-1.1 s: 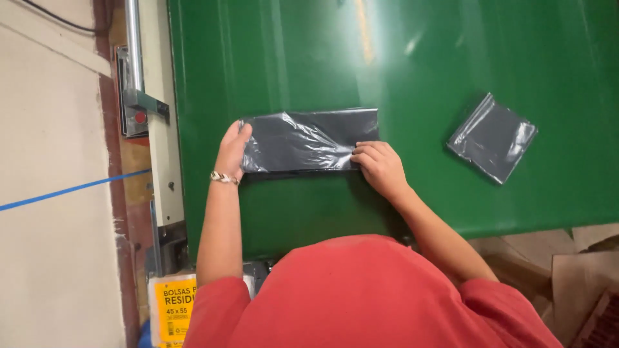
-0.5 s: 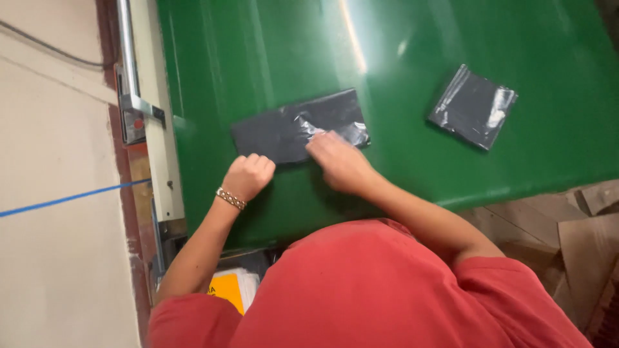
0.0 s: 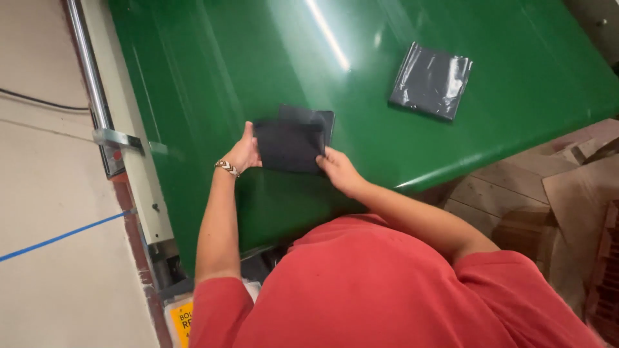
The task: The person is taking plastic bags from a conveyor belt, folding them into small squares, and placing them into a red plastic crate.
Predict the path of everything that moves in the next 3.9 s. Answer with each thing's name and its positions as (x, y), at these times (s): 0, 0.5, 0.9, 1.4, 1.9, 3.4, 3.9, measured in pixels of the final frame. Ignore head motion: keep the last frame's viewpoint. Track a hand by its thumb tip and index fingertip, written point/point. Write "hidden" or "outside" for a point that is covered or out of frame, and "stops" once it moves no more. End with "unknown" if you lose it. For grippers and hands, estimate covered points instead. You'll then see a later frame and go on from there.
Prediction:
black plastic bag: (292, 143) (319, 136) (437, 79) (435, 79) (505, 87) outside outside
folded black plastic bag: (430, 82) (430, 82) (428, 93) (426, 106) (496, 66) hidden hidden
left hand: (256, 122)/(282, 149) (300, 130)/(291, 130) (405, 73)/(392, 76) (416, 78)/(399, 70) (497, 77)/(484, 62) (473, 119)/(473, 112) (453, 123)/(453, 114)
right hand: (316, 160)/(312, 160) (331, 148)/(336, 137) (452, 92)/(491, 61) (448, 93)/(479, 65) (505, 72)/(521, 42) outside outside

